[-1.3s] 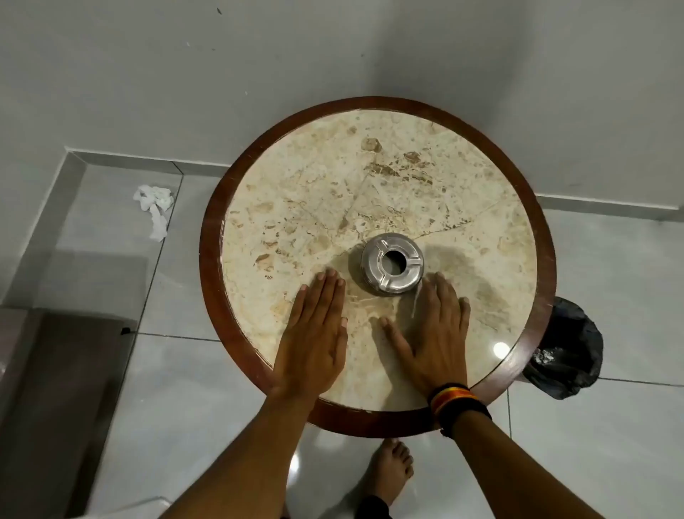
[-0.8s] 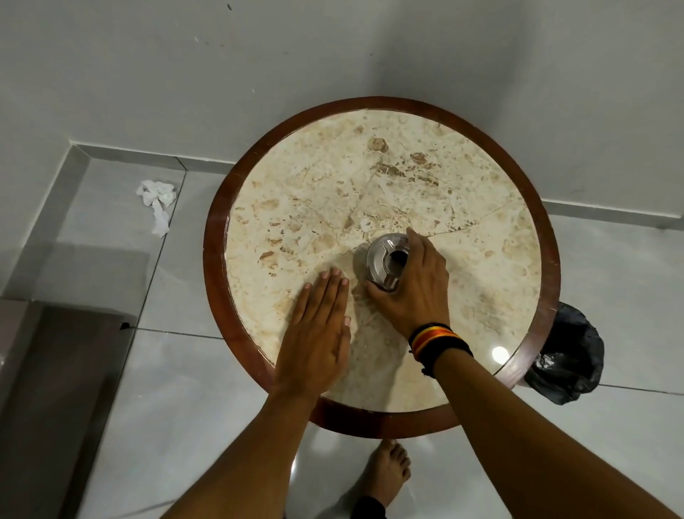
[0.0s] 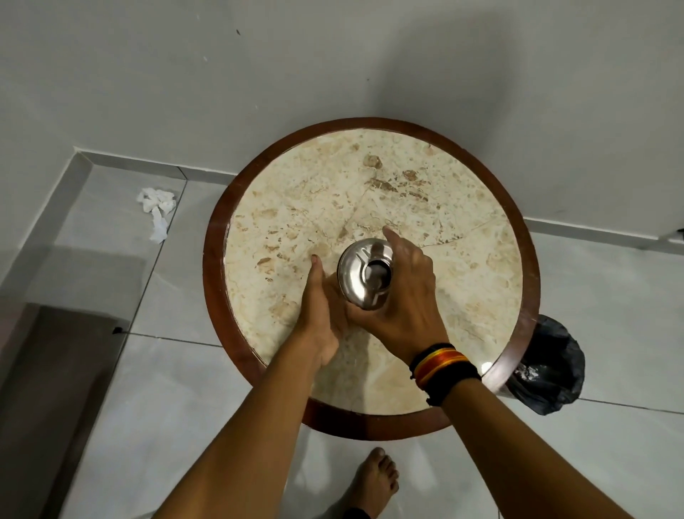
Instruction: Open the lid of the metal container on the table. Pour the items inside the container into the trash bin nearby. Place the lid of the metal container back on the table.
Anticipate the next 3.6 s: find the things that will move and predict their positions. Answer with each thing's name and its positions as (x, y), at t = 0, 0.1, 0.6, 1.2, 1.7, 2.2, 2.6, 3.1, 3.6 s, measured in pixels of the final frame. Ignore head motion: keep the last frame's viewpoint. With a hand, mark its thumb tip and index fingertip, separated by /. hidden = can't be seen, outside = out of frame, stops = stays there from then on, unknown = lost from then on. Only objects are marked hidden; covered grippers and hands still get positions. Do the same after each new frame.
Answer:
round steel lid with center hole: (372, 274) (377, 271) (384, 275) (415, 224) stops
shallow round steel container base: (369, 277) (374, 274) (382, 277) (377, 261) (397, 258) (614, 337) (546, 375) (594, 295) (374, 271)
left hand: (317, 258)/(369, 269) (317, 258)/(359, 266) (339, 300)/(333, 269) (339, 299)/(335, 268) (337, 301)/(335, 267) (378, 301)/(369, 266) (379, 300)/(372, 266) (379, 298)/(371, 266) (322, 279)/(306, 242)
right hand: (342, 301)/(388, 231) (349, 299)/(390, 228) (356, 297)/(394, 243) (392, 234)/(416, 215) (403, 292)/(396, 286) (619, 348)/(617, 348) (551, 384)/(559, 389) (605, 318)/(594, 319) (386, 300)/(379, 306)

